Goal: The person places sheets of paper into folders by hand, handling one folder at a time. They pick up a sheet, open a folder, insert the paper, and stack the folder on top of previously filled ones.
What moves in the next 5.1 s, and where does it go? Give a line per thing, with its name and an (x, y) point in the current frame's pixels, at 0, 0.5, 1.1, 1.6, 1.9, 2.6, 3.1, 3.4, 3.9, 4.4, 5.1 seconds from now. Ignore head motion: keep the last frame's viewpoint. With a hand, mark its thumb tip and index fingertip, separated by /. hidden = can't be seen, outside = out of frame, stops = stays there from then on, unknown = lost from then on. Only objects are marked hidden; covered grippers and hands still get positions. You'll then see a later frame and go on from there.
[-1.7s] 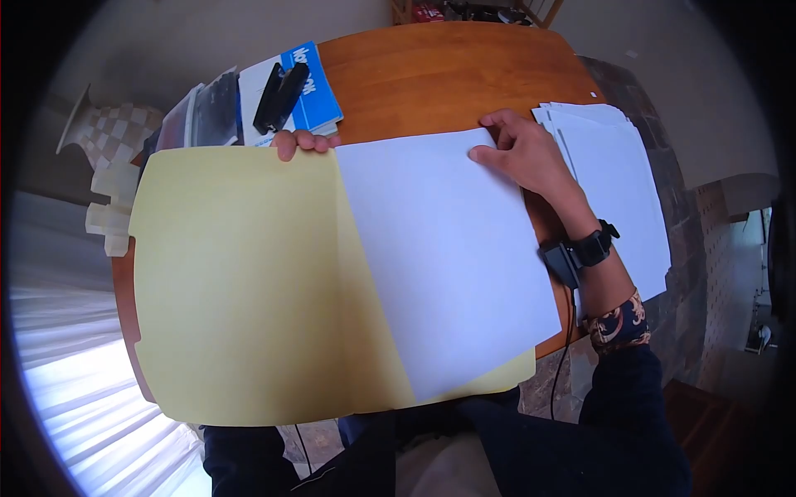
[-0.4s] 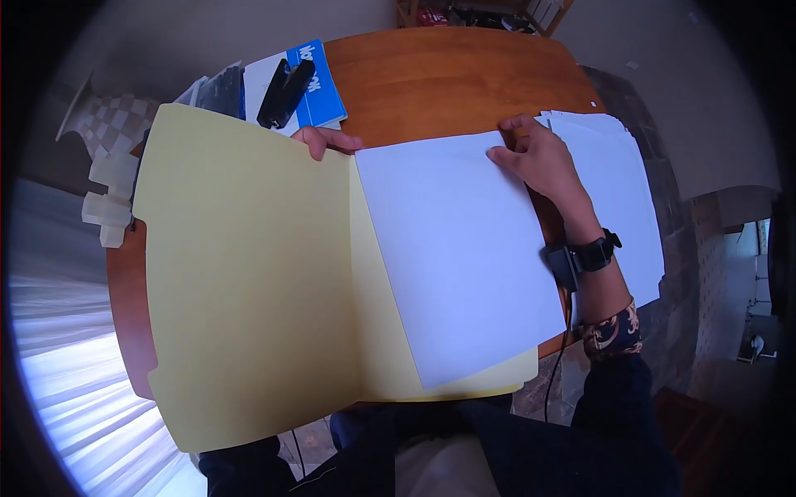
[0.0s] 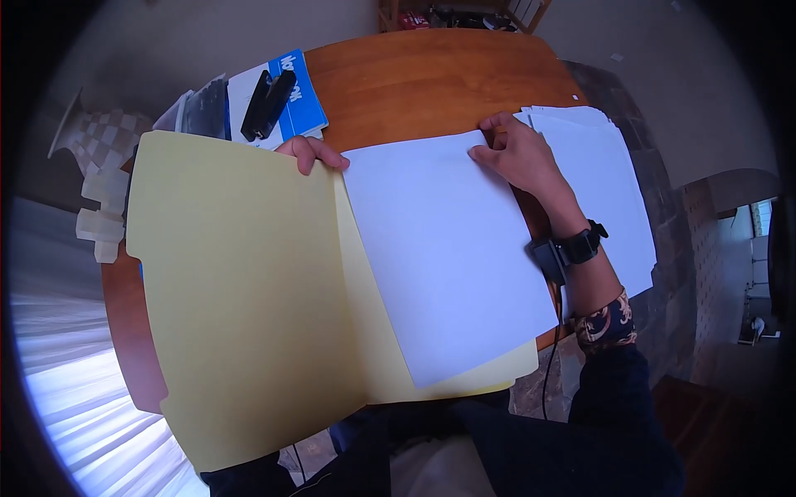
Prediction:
yellow file folder: (323, 286) (324, 302) (315, 297) (314, 299) (305, 288) (299, 294) (303, 288) (307, 285) (307, 289) stops
white paper sheet: (448, 255) (449, 256) (441, 250) (436, 250) (440, 245) (429, 236) (425, 256) stops
left hand: (292, 175)/(301, 177) (316, 171)/(321, 182) (296, 184)/(306, 178) (267, 187)/(287, 177) (268, 179)/(294, 172) (277, 166)/(292, 162) (270, 166)/(286, 157) (270, 170)/(287, 163) (259, 243)/(278, 233) (263, 252)/(279, 243) (230, 339)/(244, 330)
right hand: (476, 151)/(488, 130) (476, 152)/(481, 132) (473, 141)/(482, 127) (465, 149)/(480, 143) (473, 140)/(471, 136) (475, 149)/(472, 148) (458, 164)/(456, 166) (459, 158)/(456, 162) (459, 156)/(456, 159) (458, 151)/(456, 159) (468, 145)/(459, 155)

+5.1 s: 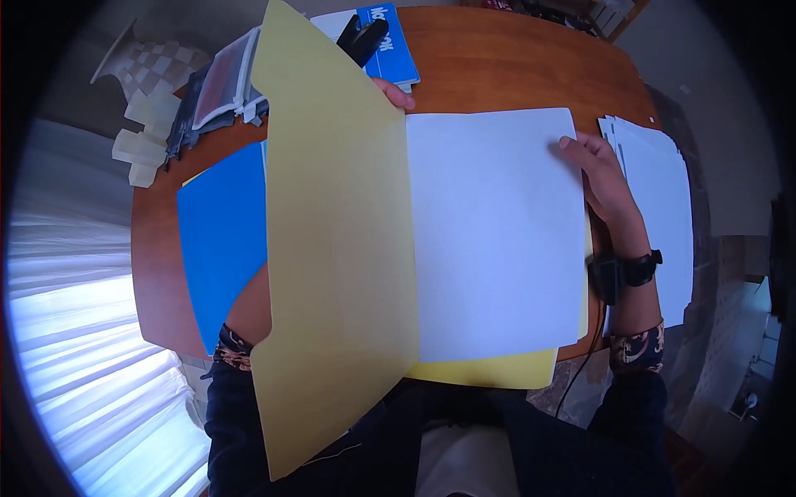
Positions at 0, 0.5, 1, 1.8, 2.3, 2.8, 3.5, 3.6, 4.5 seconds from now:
yellow file folder: (379, 246) (379, 248) (380, 248) (381, 242) (381, 244) (387, 244) (525, 233) (525, 227) (510, 233)
left hand: (277, 282)/(296, 275) (261, 307)/(278, 298) (261, 309)/(276, 303) (257, 315)/(271, 313) (256, 312)/(269, 312) (329, 202)/(342, 203) (405, 113)/(418, 105) (408, 114)/(419, 105) (415, 115)/(423, 98)
right hand: (560, 137)/(548, 144) (558, 138)/(547, 146) (558, 138)/(547, 146) (575, 129)/(570, 136) (573, 134)/(571, 146) (570, 136)/(568, 146) (568, 139)/(567, 145) (569, 139)/(569, 144) (572, 138)/(569, 132)

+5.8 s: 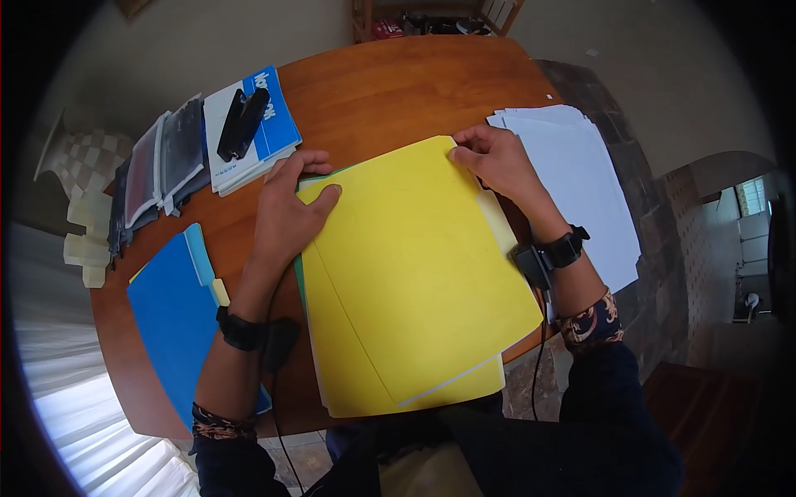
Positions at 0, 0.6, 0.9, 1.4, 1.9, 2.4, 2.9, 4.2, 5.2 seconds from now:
yellow file folder: (429, 271) (418, 272) (410, 267) (400, 214) (379, 172) (156, 281) (186, 334) (175, 320) (175, 320)
white paper sheet: (582, 189) (582, 189) (582, 189) (582, 189) (582, 189) (582, 189) (582, 189) (582, 189) (587, 231)
left hand: (326, 187)/(320, 158) (327, 191)/(326, 162) (324, 189)/(322, 158) (320, 173)/(306, 135) (317, 164)/(318, 141) (106, 320)/(110, 309) (148, 351)/(150, 351) (366, 238)/(346, 168) (363, 236)/(342, 172)
right hand: (456, 152)/(459, 147) (453, 151)/(455, 145) (453, 149)/(451, 146) (489, 120)/(479, 119) (505, 115)/(489, 115) (494, 112)/(478, 111) (491, 112)/(474, 112) (540, 180)/(546, 126) (553, 164)/(563, 147)

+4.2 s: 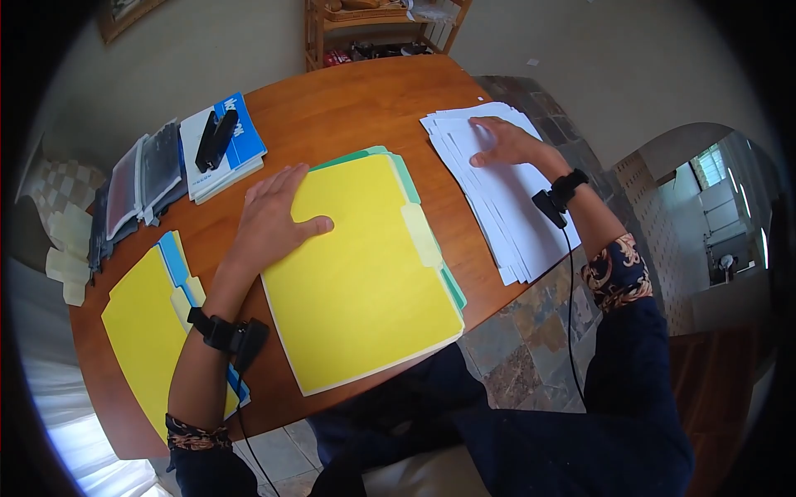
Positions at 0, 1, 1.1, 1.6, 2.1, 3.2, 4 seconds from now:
yellow file folder: (361, 271) (361, 271) (361, 271) (361, 271) (353, 262) (354, 266) (239, 295)
white paper sheet: (516, 193) (527, 201) (526, 199) (506, 201) (534, 204) (445, 229) (390, 274)
right hand: (474, 165)/(474, 120) (483, 149)/(491, 133) (486, 144)/(492, 130) (517, 102)/(511, 103) (541, 102)/(531, 107) (376, 161)/(372, 162) (310, 182)/(320, 185)

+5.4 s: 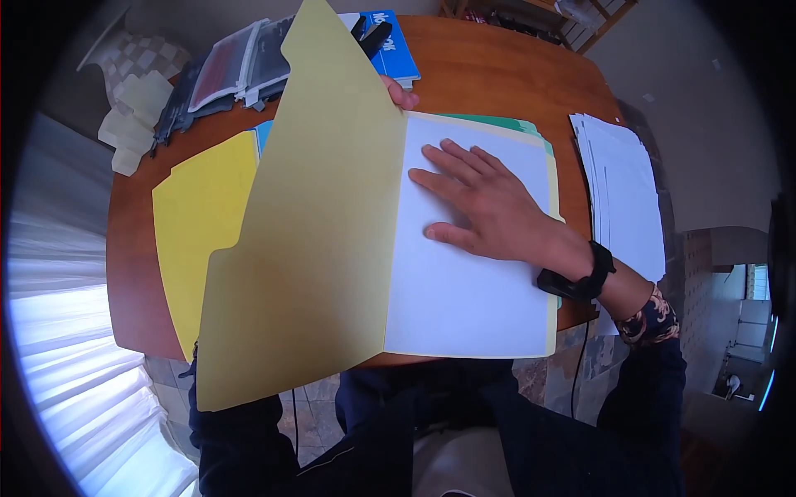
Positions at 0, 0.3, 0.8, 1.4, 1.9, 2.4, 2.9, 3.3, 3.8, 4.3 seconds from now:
yellow file folder: (354, 236) (356, 233) (355, 232) (357, 227) (444, 231) (484, 233) (481, 225) (483, 217) (491, 202) (483, 165)
white paper sheet: (470, 242) (467, 239) (467, 238) (470, 239) (515, 249) hidden hidden hidden hidden hidden
left hand: (388, 90)/(396, 92) (388, 92)/(396, 94) (389, 94)/(398, 96) (396, 91)/(406, 91) (406, 103)/(422, 102) (414, 106)/(421, 104) (414, 99)/(426, 92) (413, 91)/(419, 85) (435, 90)/(417, 54) (430, 75)/(413, 47)
right hand: (435, 228)/(424, 174) (435, 228)/(425, 174) (435, 226)/(424, 174) (438, 223)/(424, 174) (570, 108)/(553, 112) (567, 127)/(550, 136) (551, 143)/(545, 136) (552, 137)/(550, 132) (568, 128)/(561, 131) (582, 117)/(568, 126)

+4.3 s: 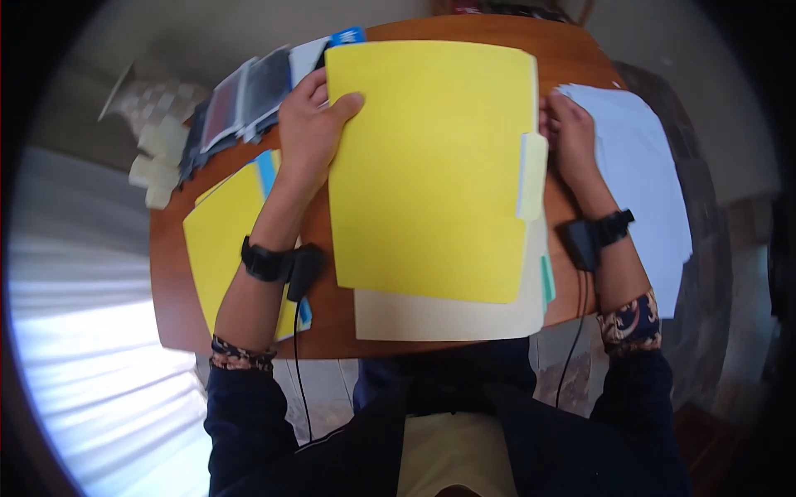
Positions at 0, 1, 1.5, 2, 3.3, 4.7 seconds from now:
yellow file folder: (433, 168) (247, 253) (222, 235) stops
cream manila folder: (442, 317) (442, 317) (442, 317) (442, 317) (442, 317) (327, 252)
white paper sheet: (637, 193) (637, 193) (637, 193) (637, 193) (635, 253) (478, 287)
left hand: (358, 97)/(346, 74) (193, 233)/(176, 218) (455, 171)/(456, 107) (468, 171)/(463, 106) (455, 153)/(458, 96) (301, 105)/(323, 102)
right hand: (551, 94)/(539, 106) (545, 97)/(534, 114) (545, 97)/(534, 115) (540, 98)/(531, 115) (623, 181)/(633, 160) (431, 152)/(439, 140)

